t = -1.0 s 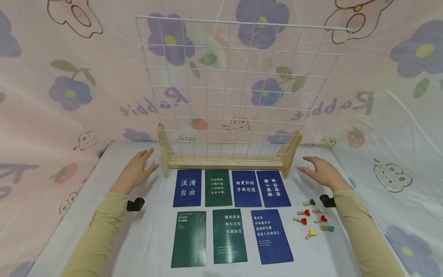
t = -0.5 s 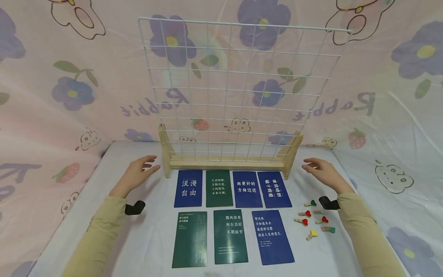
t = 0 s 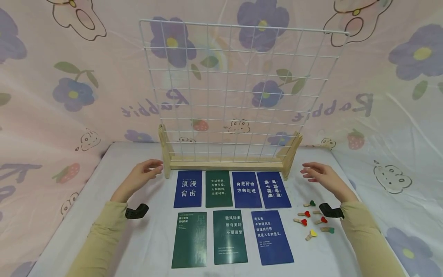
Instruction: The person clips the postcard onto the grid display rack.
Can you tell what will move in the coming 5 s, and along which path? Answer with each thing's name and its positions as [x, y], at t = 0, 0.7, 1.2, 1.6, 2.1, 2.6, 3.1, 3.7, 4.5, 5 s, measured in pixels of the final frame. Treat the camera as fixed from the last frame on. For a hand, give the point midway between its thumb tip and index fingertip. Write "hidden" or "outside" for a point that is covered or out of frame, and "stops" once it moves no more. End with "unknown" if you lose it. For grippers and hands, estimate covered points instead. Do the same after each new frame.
left hand: [163, 166] [170, 175] [173, 179] [177, 182] stops
right hand: [307, 168] [305, 175] [304, 179] [304, 180] [304, 181] [304, 182] [310, 184] [311, 185] [315, 186] [319, 187]

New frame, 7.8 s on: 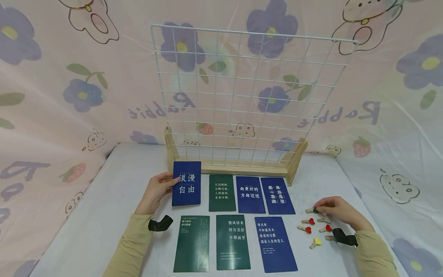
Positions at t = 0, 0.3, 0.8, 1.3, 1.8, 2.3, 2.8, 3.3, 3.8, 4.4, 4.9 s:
blue postcard with four large characters: [187, 184] [187, 183] [187, 179] [188, 175] [192, 169] [194, 162] [196, 152] [199, 137] [201, 122] [200, 108] [201, 103]
wooden clip with dark green heart: [313, 210] [310, 203] [302, 190] [293, 179] [284, 170] [276, 156] [262, 139] [249, 123] [238, 107] [223, 88] [214, 77]
left hand: [178, 177] [178, 176] [178, 173] [179, 170] [182, 164] [184, 158] [186, 147] [186, 132] [188, 116] [187, 102] [188, 95]
right hand: [318, 210] [316, 204] [308, 190] [299, 176] [290, 169] [281, 154] [266, 135] [254, 117] [242, 102] [228, 82] [219, 70]

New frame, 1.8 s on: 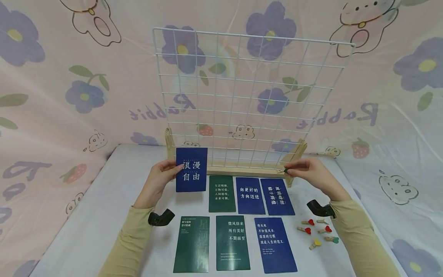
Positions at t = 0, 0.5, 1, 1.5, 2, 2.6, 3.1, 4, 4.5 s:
blue postcard with four large characters: [192, 170] [194, 163] [196, 153] [200, 138] [201, 123] [200, 110] [201, 104] stops
wooden clip with dark green heart: [284, 171] [275, 157] [261, 140] [248, 124] [238, 108] [223, 89] [215, 79] [206, 74] [204, 73]
left hand: [182, 164] [185, 158] [186, 147] [187, 132] [188, 117] [188, 103] [188, 97] [189, 94] [189, 92]
right hand: [289, 169] [280, 155] [266, 136] [253, 118] [242, 103] [228, 83] [219, 71] [210, 65] [207, 65]

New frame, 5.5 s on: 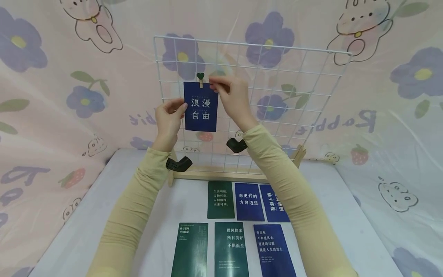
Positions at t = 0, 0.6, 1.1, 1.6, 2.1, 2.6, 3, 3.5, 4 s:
left hand: [187, 101] [182, 108] [189, 129] [193, 146] [194, 161] [200, 180] [202, 186] [207, 186] [211, 185]
right hand: [212, 79] [237, 87] [250, 111] [266, 132] [285, 153] [301, 173] [310, 187] [317, 197] [318, 201]

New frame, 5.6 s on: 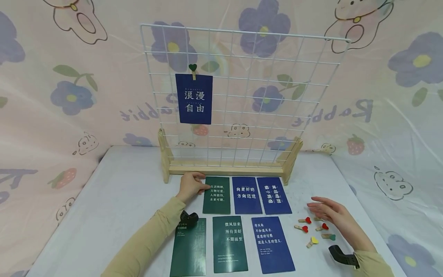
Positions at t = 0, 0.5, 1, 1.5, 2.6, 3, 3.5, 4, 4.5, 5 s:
dark green postcard with four text lines: [217, 195] [214, 196] [215, 197] [215, 195] [209, 190] [209, 189] [208, 187] [209, 186] [210, 182] [214, 181]
wooden clip with red heart: [305, 221] [305, 221] [305, 221] [305, 221] [305, 221] [305, 222] [306, 222] [305, 218] [299, 207] [291, 194]
left hand: [209, 183] [208, 183] [207, 184] [205, 183] [200, 178] [200, 177] [199, 177] [198, 174] [199, 171] [202, 168]
right hand: [317, 200] [317, 200] [316, 200] [316, 203] [310, 218] [310, 219] [312, 223] [311, 220] [304, 207] [297, 193]

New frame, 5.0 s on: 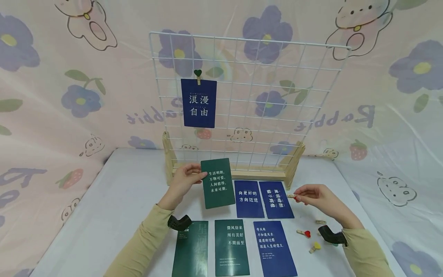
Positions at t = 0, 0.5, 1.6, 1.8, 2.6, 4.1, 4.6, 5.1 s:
dark green postcard with four text lines: [217, 183] [220, 179] [224, 160] [226, 153] [230, 129] [234, 107] stops
wooden clip with red heart: [293, 197] [290, 186] [277, 163] [274, 156] [256, 125] [245, 83] [243, 81] [240, 81]
left hand: [206, 171] [209, 166] [213, 148] [214, 142] [217, 117] [222, 94] stops
right hand: [299, 197] [293, 183] [282, 160] [278, 153] [262, 121] [251, 75] [247, 72] [244, 72]

